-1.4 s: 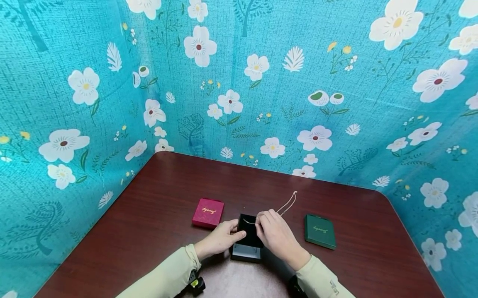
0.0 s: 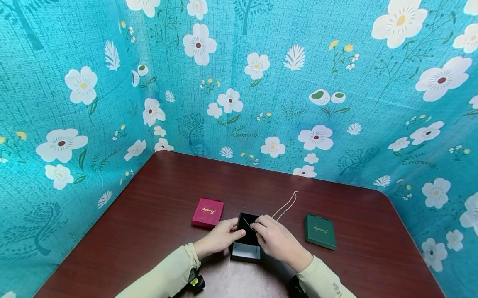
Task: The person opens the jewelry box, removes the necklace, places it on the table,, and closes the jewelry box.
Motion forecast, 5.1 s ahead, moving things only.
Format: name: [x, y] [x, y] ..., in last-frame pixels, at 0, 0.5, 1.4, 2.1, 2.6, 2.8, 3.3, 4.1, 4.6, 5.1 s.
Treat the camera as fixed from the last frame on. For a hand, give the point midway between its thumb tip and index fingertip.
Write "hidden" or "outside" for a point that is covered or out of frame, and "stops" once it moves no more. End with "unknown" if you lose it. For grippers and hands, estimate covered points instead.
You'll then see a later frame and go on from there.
silver pendant necklace: [249, 223] [251, 226] [253, 226] [255, 220] [254, 219] [255, 217] [254, 216] stops
right hand: [257, 231] [261, 229] [264, 226] [266, 224] [266, 220] [266, 219] [266, 217] [264, 213] stops

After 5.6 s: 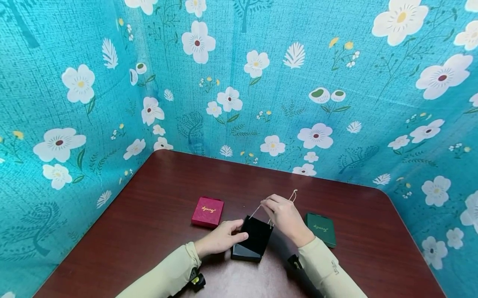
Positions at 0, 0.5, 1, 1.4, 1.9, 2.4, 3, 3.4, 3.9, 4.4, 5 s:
silver pendant necklace: [256, 210] [257, 209] [260, 208] [262, 208] [264, 207] [265, 206] [266, 205] [267, 205] [272, 202] [274, 202] [279, 206]
right hand: [265, 208] [267, 205] [272, 202] [277, 201] [280, 201] [283, 199] [284, 195] [286, 193] [294, 187] [300, 186] [307, 189]

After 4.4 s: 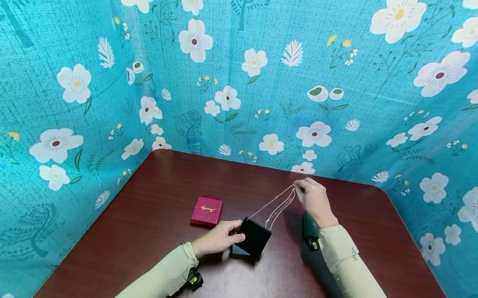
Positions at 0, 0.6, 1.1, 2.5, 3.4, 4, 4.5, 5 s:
silver pendant necklace: [273, 200] [278, 205] [283, 211] [284, 205] [308, 204] [317, 206] [314, 208] [306, 213]
right hand: [298, 185] [306, 187] [310, 197] [312, 189] [317, 195] [298, 216] [294, 230] [292, 237]

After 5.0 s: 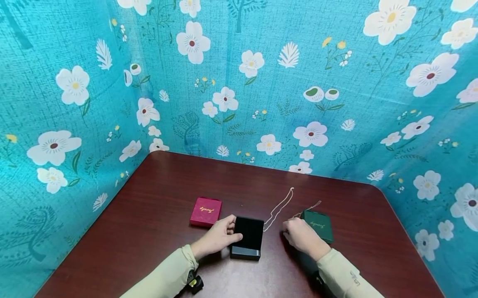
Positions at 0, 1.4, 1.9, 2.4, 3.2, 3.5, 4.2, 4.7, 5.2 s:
left hand: [240, 235] [243, 228] [244, 231] [246, 226] [242, 240] stops
right hand: [290, 236] [266, 218] [259, 219] [260, 222] [257, 224] [256, 228] [254, 231] stops

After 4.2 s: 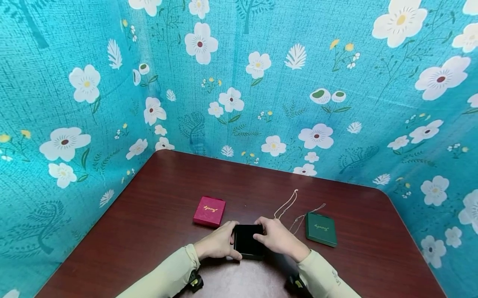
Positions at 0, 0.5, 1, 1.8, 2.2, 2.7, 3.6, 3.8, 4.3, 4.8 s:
right hand: [258, 231] [258, 232] [258, 235] [258, 237] [259, 237] [259, 238] [259, 237] [259, 237] [257, 242] [255, 241]

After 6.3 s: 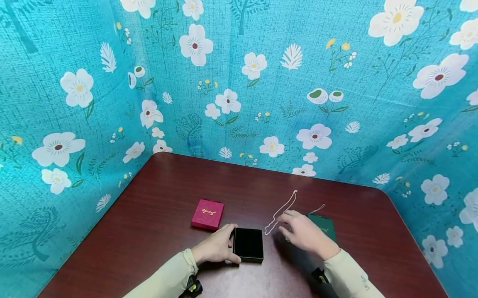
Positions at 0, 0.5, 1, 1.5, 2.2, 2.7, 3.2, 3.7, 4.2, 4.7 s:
green jewelry box lid: [325, 227] [325, 227] [318, 229] [319, 229] [318, 231] [315, 231] [300, 231] [283, 232] [269, 236] [255, 241]
right hand: [282, 227] [310, 222] [322, 225] [324, 231] [324, 234] [324, 235] [309, 233] [290, 235] [275, 239] [262, 243]

